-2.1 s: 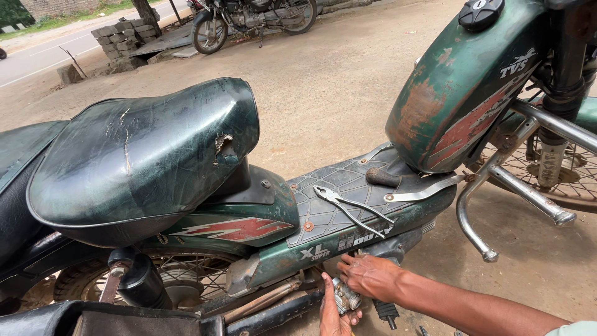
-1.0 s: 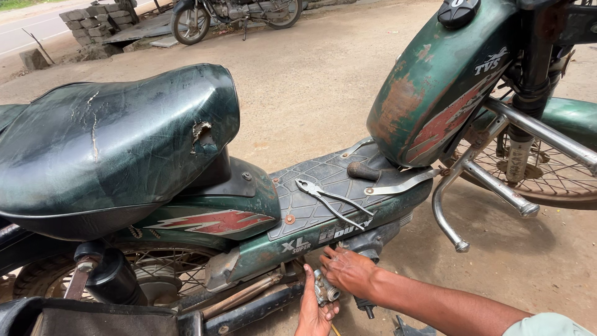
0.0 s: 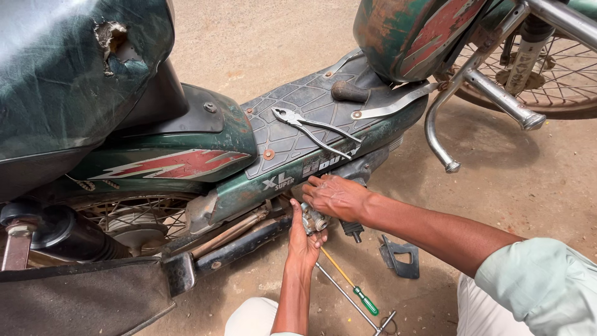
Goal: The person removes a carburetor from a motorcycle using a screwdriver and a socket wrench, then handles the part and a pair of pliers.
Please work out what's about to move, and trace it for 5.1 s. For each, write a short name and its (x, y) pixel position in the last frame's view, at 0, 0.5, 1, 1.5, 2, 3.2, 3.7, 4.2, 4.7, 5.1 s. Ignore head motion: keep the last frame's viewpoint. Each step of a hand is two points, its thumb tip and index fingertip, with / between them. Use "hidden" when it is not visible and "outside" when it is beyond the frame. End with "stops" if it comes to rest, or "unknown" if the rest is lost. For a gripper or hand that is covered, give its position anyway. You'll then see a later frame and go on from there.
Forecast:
silver metal carburetor: (313, 219) (312, 217) (312, 218) (311, 219) (311, 218) (302, 214) (312, 213) (312, 216) (308, 212) (316, 214)
steel pliers: (306, 127) (306, 127) (306, 127) (306, 127) (306, 127) (305, 132) (345, 204) (336, 203) (338, 203) (345, 203)
left hand: (290, 201)/(314, 209) (290, 200)/(313, 209) (292, 199)/(312, 207) (292, 203)/(312, 208) (296, 203)/(308, 205) (324, 218)/(293, 201) (326, 218)/(321, 209) (324, 222)/(322, 212) (328, 215)/(313, 197) (328, 221)/(324, 212)
right hand: (322, 205)/(315, 199) (320, 203)/(313, 195) (324, 202)/(318, 197) (338, 206)/(314, 197) (365, 192)/(356, 183) (319, 150)/(319, 124) (362, 220)/(366, 224) (379, 219)/(357, 201) (359, 216)/(357, 201) (366, 211)/(367, 203)

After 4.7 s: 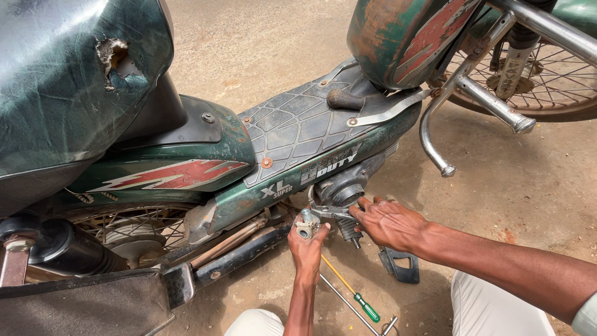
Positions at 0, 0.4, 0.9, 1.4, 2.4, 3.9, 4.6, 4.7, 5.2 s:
steel pliers: (336, 214) (343, 213) (343, 211) (346, 211) (302, 138) stops
left hand: (326, 227)/(311, 209) (327, 233)/(322, 223) (329, 230)/(324, 224) (323, 233)/(324, 221) (321, 228)/(300, 215) (326, 227)/(310, 205) stops
right hand: (357, 227)/(355, 211) (365, 221)/(365, 213) (363, 223)/(361, 215) (369, 218)/(359, 211) (317, 217)/(313, 214) (329, 207)/(333, 206) (326, 209)/(332, 210) stops

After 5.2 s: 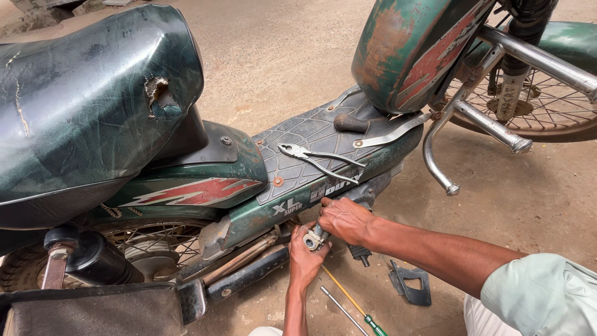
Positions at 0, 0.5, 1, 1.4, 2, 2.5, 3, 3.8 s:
silver metal carburetor: (315, 238) (315, 237) (313, 234) (315, 236) (315, 239) (315, 240) (313, 242) (273, 252)
green-handled screwdriver with yellow shaft: (363, 313) (363, 313) (363, 313) (363, 313) (363, 313) (363, 313) (363, 313) (344, 286)
left hand: (328, 243)/(316, 223) (328, 242)/(315, 222) (328, 241)/(315, 222) (330, 243)/(317, 223) (329, 244)/(316, 224) (327, 245)/(314, 227) (329, 251)/(316, 232) (294, 250)/(278, 241)
right hand: (330, 226)/(337, 226) (330, 225)/(336, 223) (331, 224)/(335, 220) (333, 226)/(339, 222) (333, 229)/(338, 224) (332, 228)/(333, 224) (334, 225)/(338, 222) (352, 303)/(351, 293)

